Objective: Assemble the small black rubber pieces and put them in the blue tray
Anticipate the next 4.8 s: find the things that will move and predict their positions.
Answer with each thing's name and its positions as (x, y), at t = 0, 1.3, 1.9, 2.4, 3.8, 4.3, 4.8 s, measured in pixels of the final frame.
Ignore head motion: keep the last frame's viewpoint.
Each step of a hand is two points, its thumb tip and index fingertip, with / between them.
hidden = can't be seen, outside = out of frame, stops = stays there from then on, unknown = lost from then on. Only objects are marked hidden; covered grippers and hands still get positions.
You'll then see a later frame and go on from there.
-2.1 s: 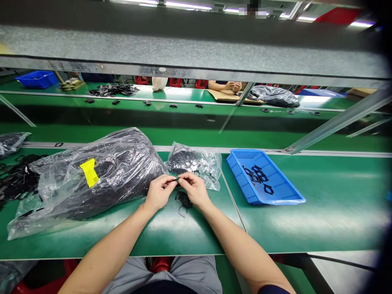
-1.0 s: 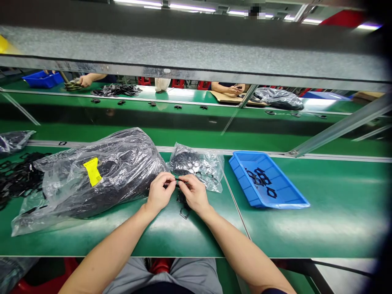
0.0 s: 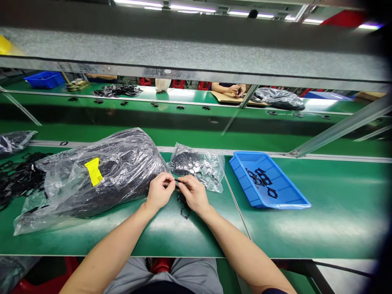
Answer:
small black rubber frame: (176, 181) (179, 178) (263, 163) (260, 165) stops
small black rubber frame: hidden hidden (186, 198) (186, 198) (180, 180) stops
left hand: (174, 181)/(175, 182) (177, 182)/(177, 180) (179, 184)/(179, 181) (186, 202)/(191, 200) (179, 180)/(178, 178) (175, 174)/(181, 181) (178, 180)/(176, 176)
right hand: (180, 184)/(176, 181) (181, 180)/(182, 179) (260, 159)/(260, 161) (200, 173)/(198, 173) (188, 178)/(187, 176) stops

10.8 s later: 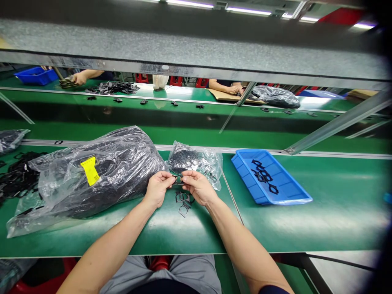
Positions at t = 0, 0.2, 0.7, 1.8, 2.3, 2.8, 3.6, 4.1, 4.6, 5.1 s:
left hand: (176, 178)/(171, 177) (176, 178)/(172, 177) (176, 178)/(171, 176) (174, 180)/(173, 177) (171, 177)/(171, 178) (171, 176)/(170, 177) (172, 178)/(170, 179) (174, 177)/(169, 172) (177, 181)/(176, 178) (177, 182)/(179, 181)
right hand: (182, 178)/(183, 173) (182, 178)/(183, 173) (183, 178)/(185, 174) (176, 181)/(178, 179) (176, 181)/(177, 179) (177, 181)/(175, 176) (179, 180)/(176, 175) (180, 179)/(178, 174) (182, 180)/(179, 179) (181, 180)/(180, 183)

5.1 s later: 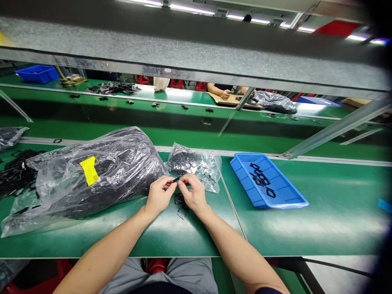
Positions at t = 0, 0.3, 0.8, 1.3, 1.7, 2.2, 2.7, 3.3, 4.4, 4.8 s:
right hand: (181, 182)/(179, 184) (180, 181)/(178, 176) (181, 181)/(179, 180) (179, 183)/(178, 183) (179, 183)/(178, 182) (179, 183)/(178, 183) (176, 183)/(178, 183) (178, 180)/(178, 179) (181, 182)/(179, 184) (181, 182)/(180, 183)

